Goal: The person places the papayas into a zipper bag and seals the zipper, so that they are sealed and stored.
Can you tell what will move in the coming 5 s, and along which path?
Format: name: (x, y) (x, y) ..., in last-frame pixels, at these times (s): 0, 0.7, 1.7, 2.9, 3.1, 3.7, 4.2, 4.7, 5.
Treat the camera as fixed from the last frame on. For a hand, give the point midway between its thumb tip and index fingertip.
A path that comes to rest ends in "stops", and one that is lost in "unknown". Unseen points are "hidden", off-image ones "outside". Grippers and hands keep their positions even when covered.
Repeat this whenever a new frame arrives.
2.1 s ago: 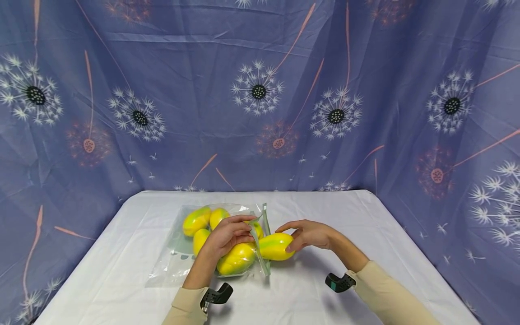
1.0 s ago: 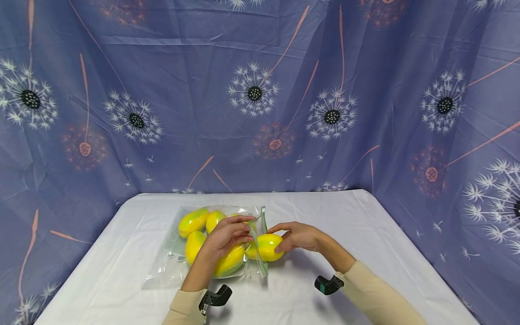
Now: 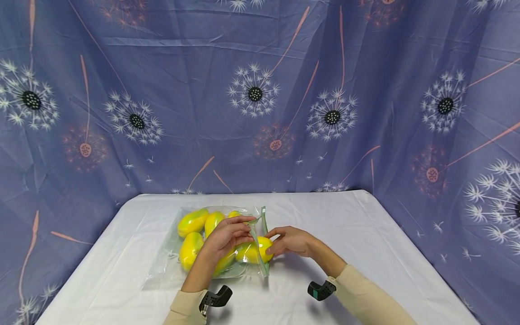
yellow-green papaya: (254, 250) (247, 252) (240, 257) (235, 260) stops
left hand: (252, 225) (252, 225) (253, 225) (252, 225) (251, 225) (258, 230) (262, 233) (264, 223) (268, 205)
right hand: (265, 249) (262, 250) (260, 253) (255, 260) (255, 261) (279, 244) (283, 241) (281, 236) (279, 230)

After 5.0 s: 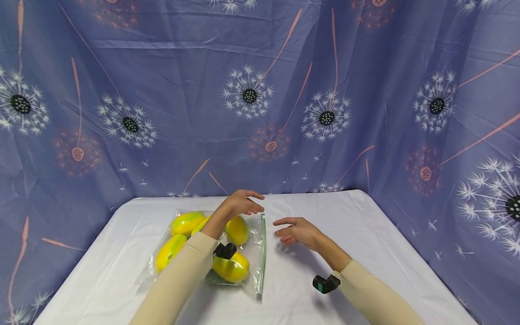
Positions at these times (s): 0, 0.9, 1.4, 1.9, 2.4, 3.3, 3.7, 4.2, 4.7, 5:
left hand: (264, 207) (263, 218) (259, 213) (259, 212) (259, 211) (258, 207) (256, 204) (250, 200) stops
right hand: (275, 231) (276, 229) (271, 220) (263, 213) (261, 214) (260, 213) (258, 219) (256, 234) (258, 245) (259, 251)

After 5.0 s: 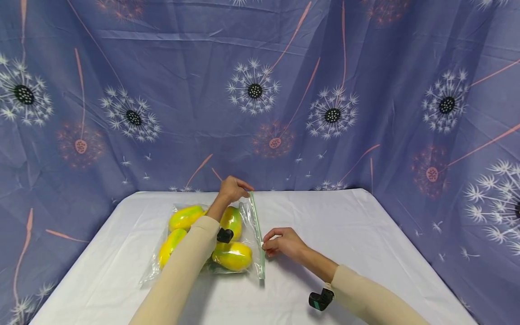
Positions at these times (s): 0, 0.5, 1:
right hand: (262, 248) (264, 260) (267, 277)

